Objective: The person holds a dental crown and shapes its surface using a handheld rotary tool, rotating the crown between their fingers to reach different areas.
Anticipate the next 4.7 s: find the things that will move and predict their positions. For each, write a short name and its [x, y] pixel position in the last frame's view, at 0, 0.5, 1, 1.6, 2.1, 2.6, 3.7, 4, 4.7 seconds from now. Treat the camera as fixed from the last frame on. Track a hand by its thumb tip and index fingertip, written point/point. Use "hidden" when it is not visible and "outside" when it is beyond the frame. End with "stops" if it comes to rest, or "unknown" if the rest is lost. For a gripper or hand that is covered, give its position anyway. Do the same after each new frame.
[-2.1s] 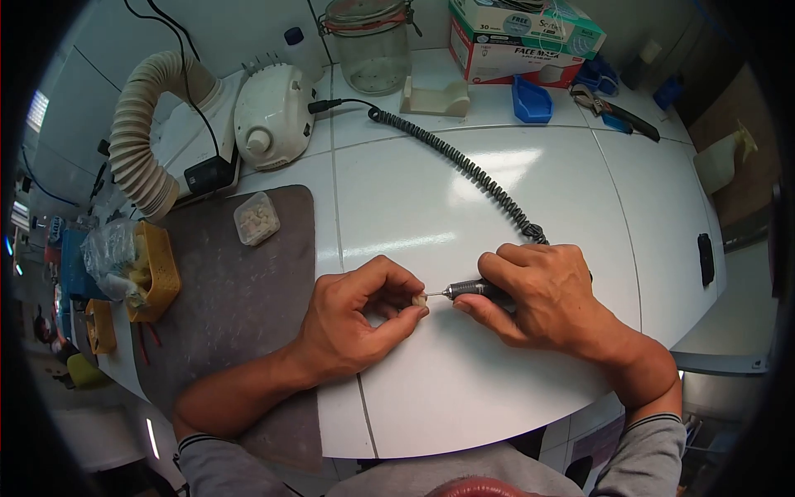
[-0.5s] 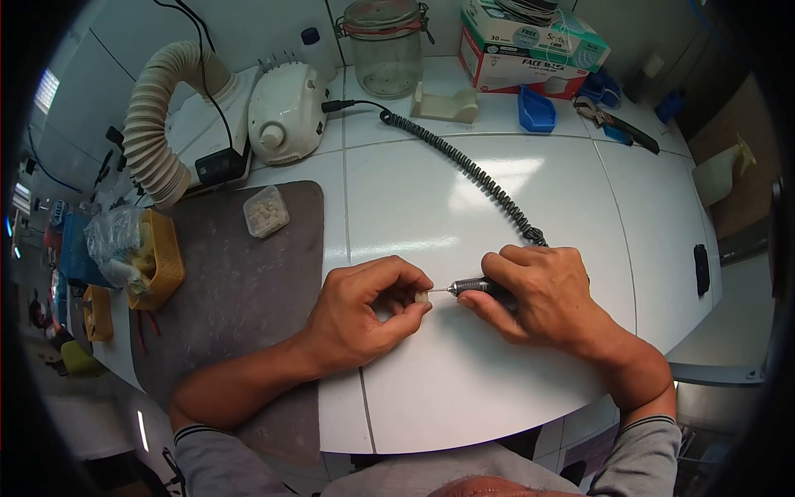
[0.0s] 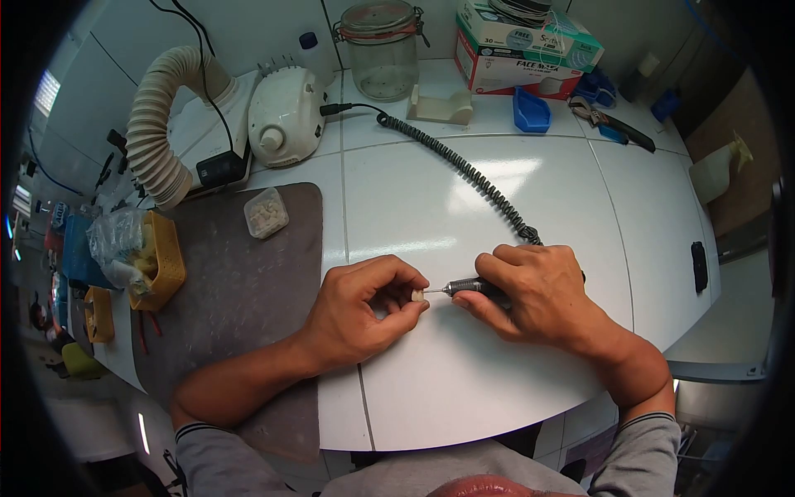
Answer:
left hand: [420, 308]/[420, 288] [420, 307]/[419, 284] [420, 306]/[413, 289] [420, 307]/[414, 292] [420, 307]/[413, 292] [422, 306]/[413, 294] [423, 306]/[412, 296] stops

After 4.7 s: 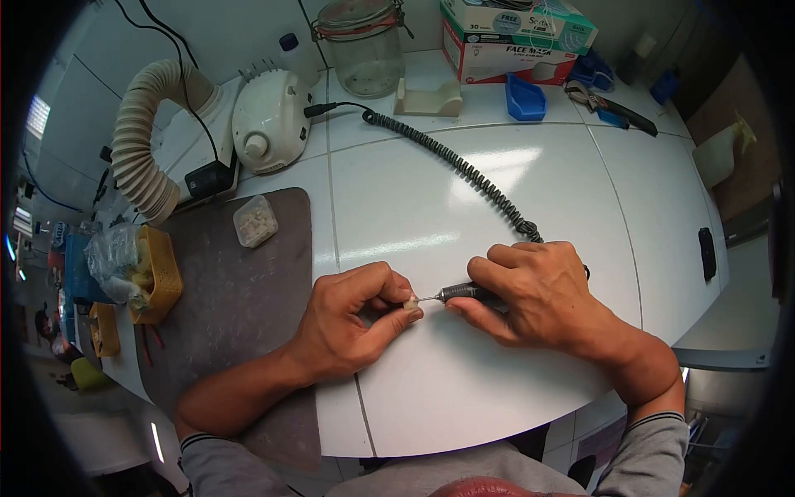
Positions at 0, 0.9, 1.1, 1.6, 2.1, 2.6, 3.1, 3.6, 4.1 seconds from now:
dark rotary handpiece with coiled cord: [471, 292] [471, 292] [471, 293] [472, 291] [475, 280] [479, 277] [479, 279] [478, 284] [476, 287]
left hand: [417, 314]/[401, 305] [416, 315]/[401, 305] [415, 314]/[401, 304] [414, 315]/[400, 305] [414, 313]/[403, 296] [412, 311]/[401, 291] [417, 312]/[408, 290] [414, 313]/[401, 290] [408, 307]/[408, 282]

